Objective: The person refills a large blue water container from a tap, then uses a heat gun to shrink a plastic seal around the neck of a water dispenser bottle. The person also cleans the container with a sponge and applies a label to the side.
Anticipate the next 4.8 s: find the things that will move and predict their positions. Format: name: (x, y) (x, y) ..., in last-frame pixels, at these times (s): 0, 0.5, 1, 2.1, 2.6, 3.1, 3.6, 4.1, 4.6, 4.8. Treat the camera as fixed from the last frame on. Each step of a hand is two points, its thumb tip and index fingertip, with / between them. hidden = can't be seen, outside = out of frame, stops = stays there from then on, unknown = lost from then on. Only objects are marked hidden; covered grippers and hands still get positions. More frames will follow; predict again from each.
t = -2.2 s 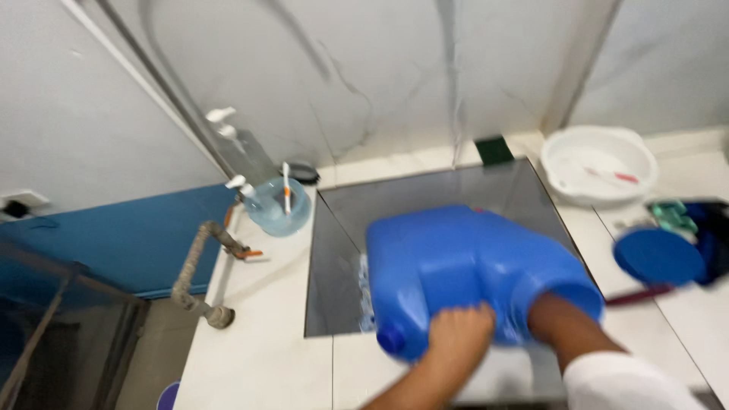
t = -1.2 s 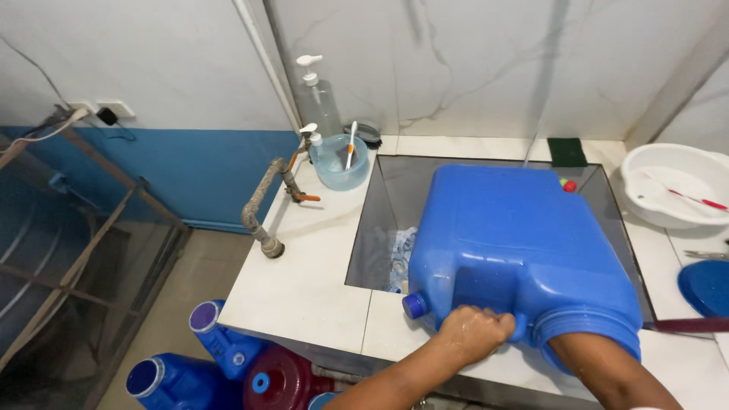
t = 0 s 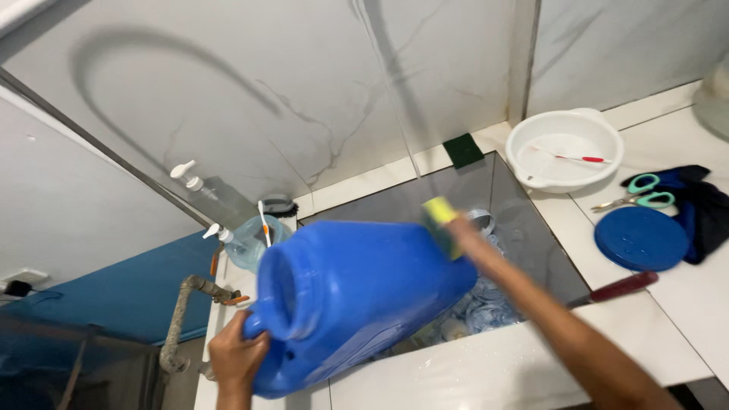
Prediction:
large blue water container: (359, 298) (339, 308) (348, 311) (429, 271) (420, 264) (423, 263) (419, 255) (450, 236) (430, 241) (422, 244)
yellow sponge: (441, 223) (395, 226) (415, 224) (558, 164) stops
left hand: (267, 326)/(254, 314) (237, 340)/(223, 331) (250, 349)/(237, 337) (377, 265)/(365, 260) (392, 245)/(378, 251) (414, 242)/(396, 240) (410, 229)/(394, 229) (456, 202)/(446, 188) (418, 203)/(406, 203) (412, 202)/(404, 210)
right hand: (435, 228)/(438, 226) (406, 234)/(399, 232) (430, 232)/(422, 227) (405, 181)/(403, 188) (406, 173)/(404, 182) (407, 161)/(405, 173) (414, 161)/(412, 171) (415, 155)/(406, 165) (418, 165)/(416, 166) (412, 207)/(400, 180)

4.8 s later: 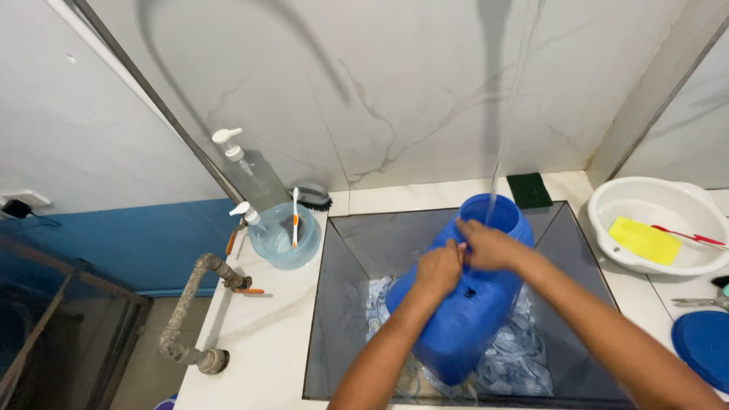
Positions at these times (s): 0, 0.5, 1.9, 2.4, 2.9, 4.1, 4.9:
large blue water container: (465, 294) (457, 290) (395, 274) (405, 265) (473, 229) (460, 301) (450, 311)
left hand: (466, 247)/(454, 252) (355, 305)/(366, 320) (259, 336)/(278, 328) (258, 302)/(265, 280) (628, 223)/(587, 125) (454, 269)/(439, 258) (428, 296)/(421, 281)
right hand: (463, 251)/(456, 218) (461, 232)/(471, 194) (482, 168)/(492, 154) (493, 236)/(501, 224) (476, 266)/(478, 243) (475, 211)/(469, 220) (470, 204)/(465, 214)

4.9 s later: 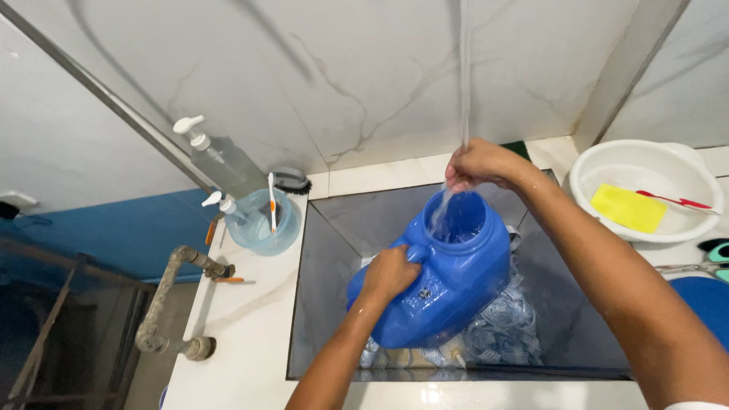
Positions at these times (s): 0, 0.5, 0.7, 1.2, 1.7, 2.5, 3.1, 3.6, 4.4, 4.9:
large blue water container: (439, 276) (379, 284) (364, 278) (356, 275) (346, 283) (314, 287) (429, 276) (460, 260) (429, 159) (487, 204)
orange valve lever: (230, 280) (230, 280) (230, 280) (230, 280) (230, 280) (230, 280) (230, 280) (230, 280) (230, 280) (216, 273)
left hand: (415, 263)/(409, 248) (340, 313)/(334, 303) (313, 302)/(302, 305) (300, 288)/(275, 306) (228, 289)/(212, 286) (234, 306)/(226, 304) (408, 262)/(393, 259) (449, 222)/(431, 227) (250, 274)/(252, 267) (254, 238)/(256, 238)
right hand: (455, 164)/(450, 175) (459, 195)/(460, 194) (457, 212)/(456, 206) (455, 198)/(453, 206) (466, 215)/(462, 222) (470, 220)/(457, 211) (459, 169)/(453, 180) (459, 177)/(454, 169) (448, 170)/(467, 133) (450, 235)/(464, 212)

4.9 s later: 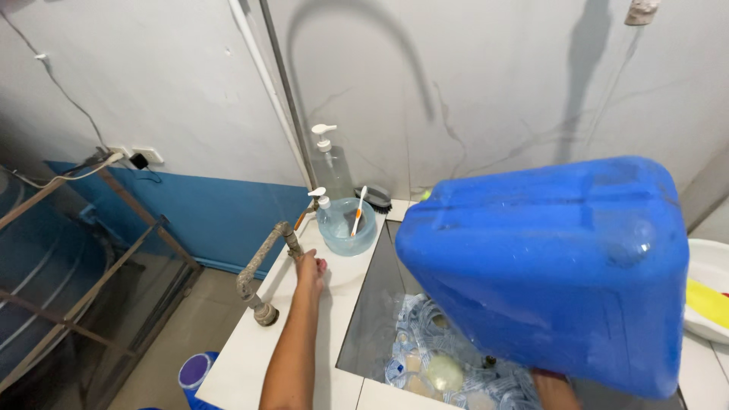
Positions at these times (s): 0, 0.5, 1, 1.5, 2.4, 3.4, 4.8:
large blue water container: (547, 268) (546, 275) (556, 272) (548, 260) (562, 260) (559, 263) (499, 288)
orange valve lever: (308, 259) (297, 250) (293, 246) (292, 245) (283, 250) (300, 256) hidden
left hand: (312, 248)/(313, 248) (293, 239)/(288, 235) (297, 248)/(273, 236) (292, 249)/(264, 235) (289, 255)/(260, 239) (302, 263)/(285, 243) (365, 238)/(353, 215)
right hand: (507, 287)/(521, 271) (513, 306)/(524, 291) (515, 307)/(525, 293) (505, 303)/(513, 289) (508, 302)/(513, 288) (510, 307)/(513, 291) (637, 319)/(639, 300)

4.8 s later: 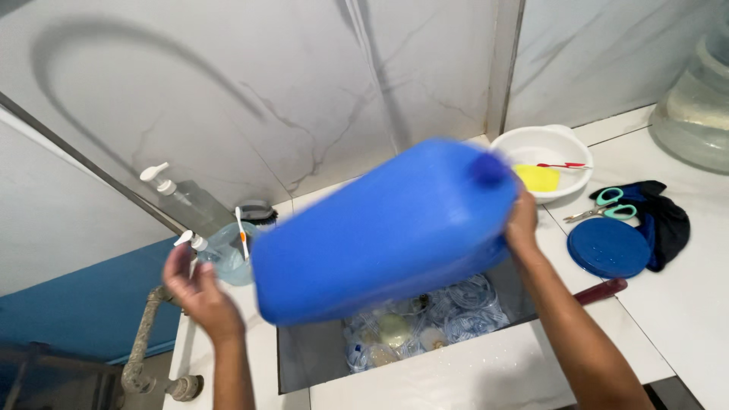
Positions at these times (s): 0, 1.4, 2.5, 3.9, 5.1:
large blue water container: (385, 233) (356, 248) (309, 270) (352, 269) (389, 274)
left hand: (215, 263)/(190, 246) (262, 290)/(246, 283) (192, 298)/(147, 323) (254, 265)/(245, 263) (364, 232)/(369, 231)
right hand: (493, 203)/(490, 186) (391, 204)/(388, 193) (397, 190)/(391, 188) (398, 207)/(396, 213) (395, 172)/(393, 178)

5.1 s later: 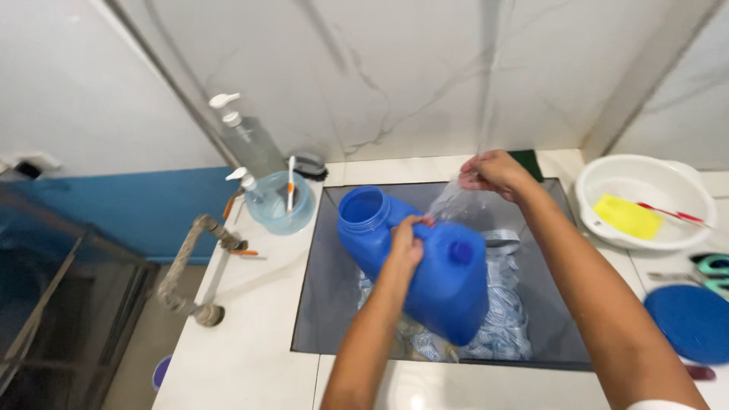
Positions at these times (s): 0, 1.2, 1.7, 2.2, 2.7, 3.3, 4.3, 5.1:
large blue water container: (419, 264) outside outside outside outside outside hidden hidden
round blue lid: (690, 323) hidden hidden hidden (660, 318) (548, 192) (497, 222) (496, 243)
red and white toothbrush: (674, 214) (674, 214) (674, 214) (674, 214) (674, 214) (674, 214) (674, 214) (540, 203)
right hand: (473, 169)/(468, 174) outside outside outside outside outside (581, 195)/(577, 191) (574, 221)/(548, 202)

